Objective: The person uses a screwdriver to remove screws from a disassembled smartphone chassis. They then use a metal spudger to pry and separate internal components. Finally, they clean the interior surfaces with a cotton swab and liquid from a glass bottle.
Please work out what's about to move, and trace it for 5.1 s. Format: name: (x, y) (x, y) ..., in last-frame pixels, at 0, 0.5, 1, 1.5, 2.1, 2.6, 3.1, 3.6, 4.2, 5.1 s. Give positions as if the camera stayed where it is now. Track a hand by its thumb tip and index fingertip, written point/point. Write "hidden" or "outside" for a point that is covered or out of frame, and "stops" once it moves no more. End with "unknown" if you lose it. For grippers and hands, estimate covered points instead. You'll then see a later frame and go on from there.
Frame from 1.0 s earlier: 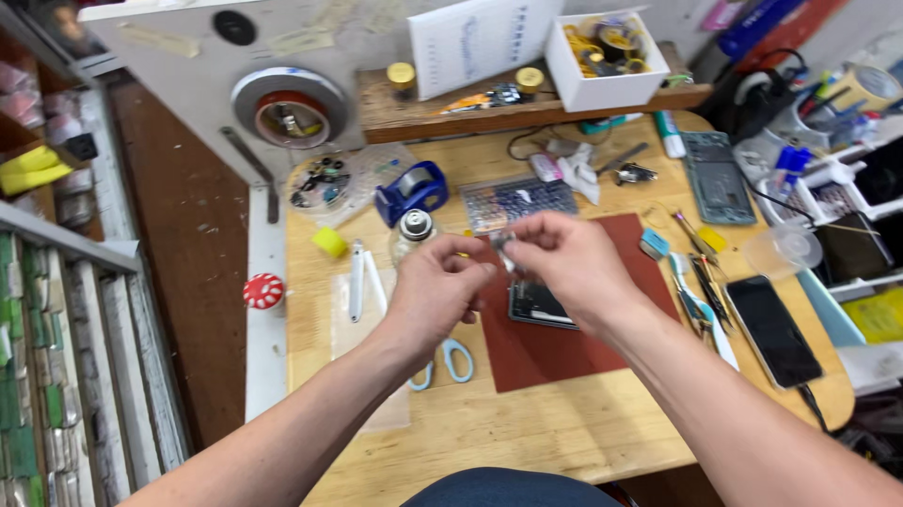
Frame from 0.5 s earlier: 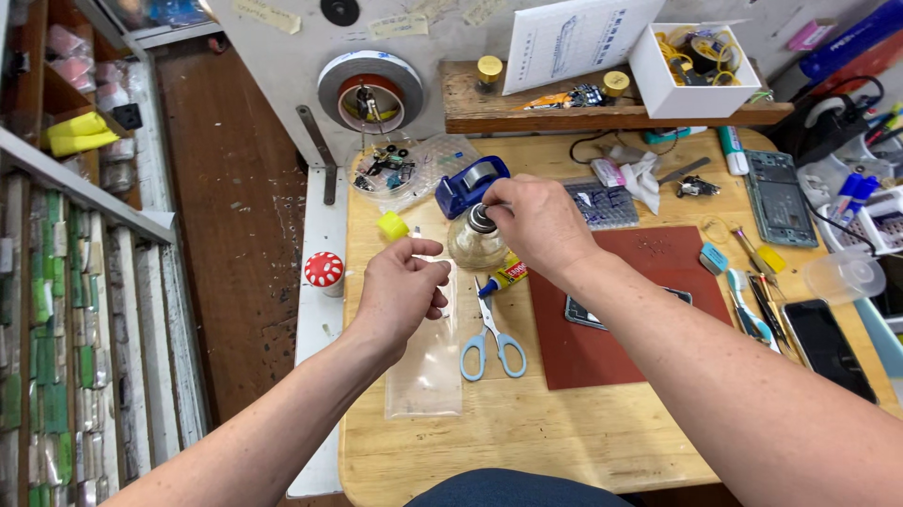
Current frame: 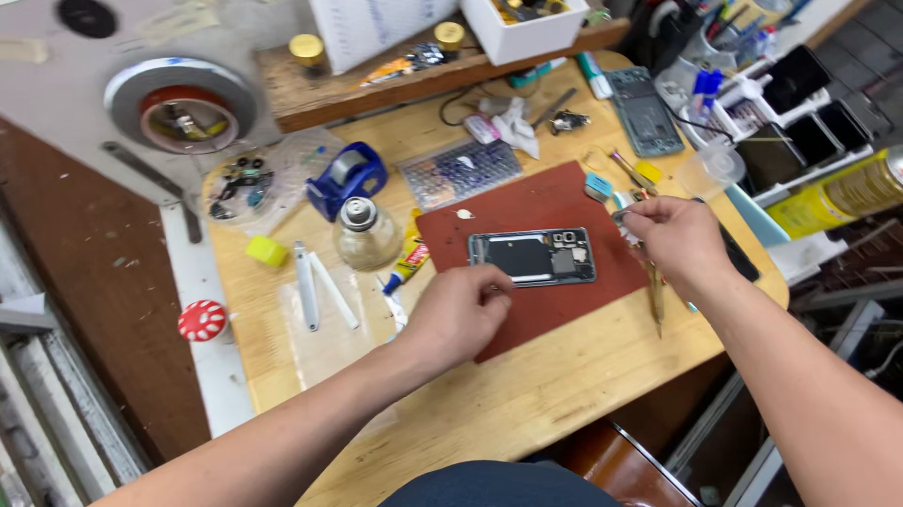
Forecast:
small grayish cotton wad: (624, 221) (600, 237) (607, 248) (612, 253) (611, 256) (612, 283) (611, 290) (607, 281) (600, 270) (584, 255)
left hand: (505, 300)/(509, 291) (555, 308)/(586, 272) (559, 305)/(586, 275) (559, 306)/(589, 277) (557, 303)/(588, 271) (554, 309)/(584, 278) (554, 310)/(584, 277) (554, 313)/(582, 275) (559, 327)/(574, 284) (487, 289)/(482, 291)
right hand: (624, 216)/(623, 218) (608, 233)/(610, 237) (606, 241)/(613, 246) (608, 242)/(615, 247) (609, 246)/(614, 250) (619, 278)/(621, 281) (615, 284)/(618, 289) (614, 278)/(616, 282) (607, 270)/(611, 265) (591, 252)/(595, 246)

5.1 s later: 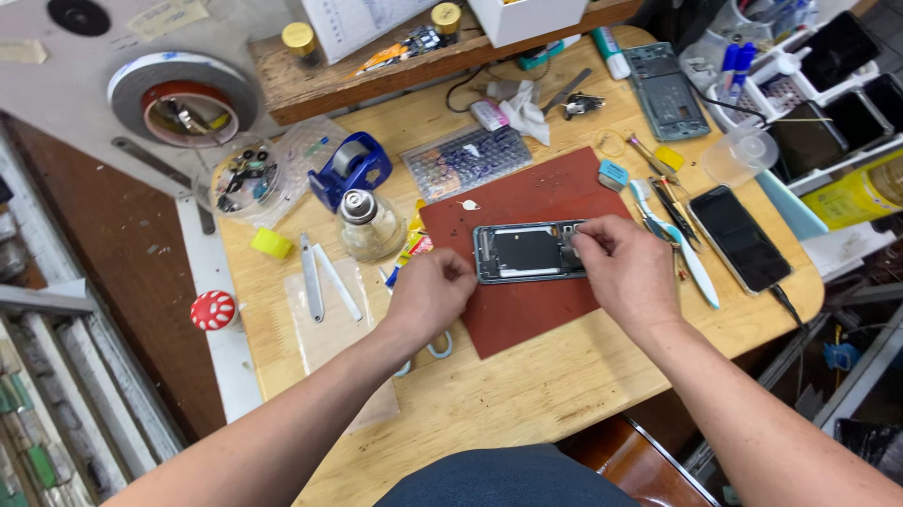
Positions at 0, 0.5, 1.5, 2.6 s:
small grayish cotton wad: (571, 241) (553, 252) (556, 259) hidden
left hand: (472, 277)/(468, 279) (493, 242)/(470, 219) (493, 241)/(476, 229) (494, 239)/(475, 227)
right hand: (579, 238)/(583, 232) (558, 251)/(564, 249) (561, 257)/(568, 256) (501, 230)/(506, 225)

